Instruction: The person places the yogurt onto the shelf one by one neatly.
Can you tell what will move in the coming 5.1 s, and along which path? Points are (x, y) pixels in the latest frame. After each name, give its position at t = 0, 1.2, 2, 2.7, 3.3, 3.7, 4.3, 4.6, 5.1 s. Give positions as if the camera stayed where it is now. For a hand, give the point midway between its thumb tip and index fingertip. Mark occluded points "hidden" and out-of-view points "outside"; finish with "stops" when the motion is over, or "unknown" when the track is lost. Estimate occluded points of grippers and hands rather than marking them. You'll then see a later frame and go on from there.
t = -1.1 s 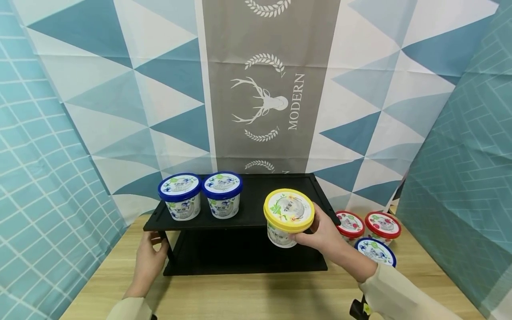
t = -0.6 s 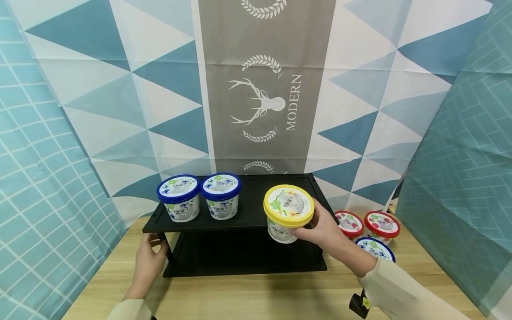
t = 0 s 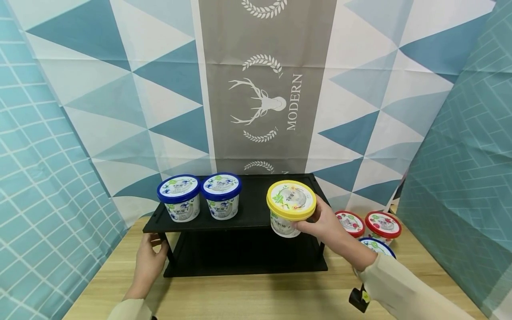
yogurt cup with yellow lid: (290, 209) (291, 199) (288, 199) (282, 200) (278, 200) (275, 199) (273, 198) (271, 197) (268, 196)
right hand: (293, 210) (292, 201) (288, 200) (284, 201) (280, 201) (276, 200) (274, 200) (272, 198) (268, 197)

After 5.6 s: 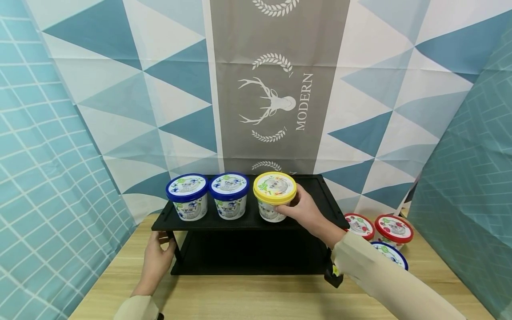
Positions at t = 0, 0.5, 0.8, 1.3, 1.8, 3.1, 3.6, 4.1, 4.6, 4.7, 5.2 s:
right hand: (274, 196) (273, 195) (272, 195) (270, 195) (270, 194) (277, 193) (310, 190) (365, 209) (406, 242) (410, 248) (407, 265)

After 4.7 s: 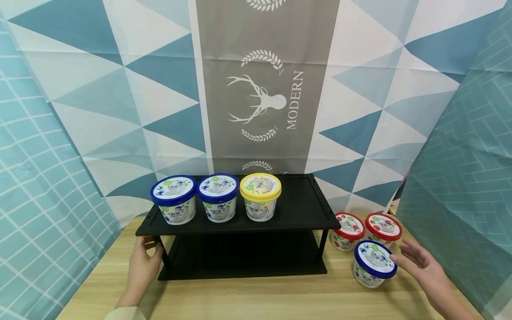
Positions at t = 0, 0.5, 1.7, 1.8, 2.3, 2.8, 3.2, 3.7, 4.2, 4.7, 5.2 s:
yogurt cup with blue lid: (374, 265) (374, 265) (377, 260) (377, 260) (375, 256) (371, 256) (370, 258) (378, 263) (375, 263) (365, 265) (358, 269)
right hand: (399, 247) (396, 263) unknown

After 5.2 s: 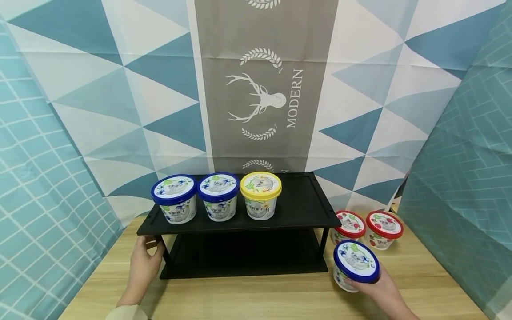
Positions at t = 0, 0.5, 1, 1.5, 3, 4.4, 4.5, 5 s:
yogurt cup with blue lid: (354, 267) (346, 266) (339, 267) (333, 268) (309, 255) (290, 254) (289, 254) (282, 252)

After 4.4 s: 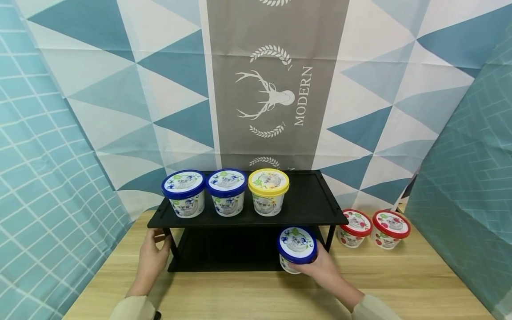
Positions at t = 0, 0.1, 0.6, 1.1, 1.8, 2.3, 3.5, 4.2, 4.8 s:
yogurt cup with blue lid: (296, 251) (295, 251) (288, 248) (282, 247) (270, 246) (260, 244) (245, 241) (237, 241) (232, 240)
right hand: (294, 253) (293, 252) (286, 249) (279, 247) (267, 245) (258, 243) (242, 240) (234, 239) (229, 239)

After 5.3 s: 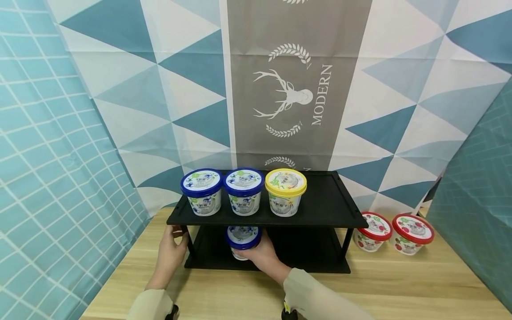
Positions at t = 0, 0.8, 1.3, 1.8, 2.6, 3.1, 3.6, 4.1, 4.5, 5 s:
yogurt cup with blue lid: (243, 239) (237, 239) (232, 239) (227, 239) (220, 241) (215, 240) stops
right hand: (240, 238) (234, 239) (228, 238) (223, 238) (216, 240) (211, 241) stops

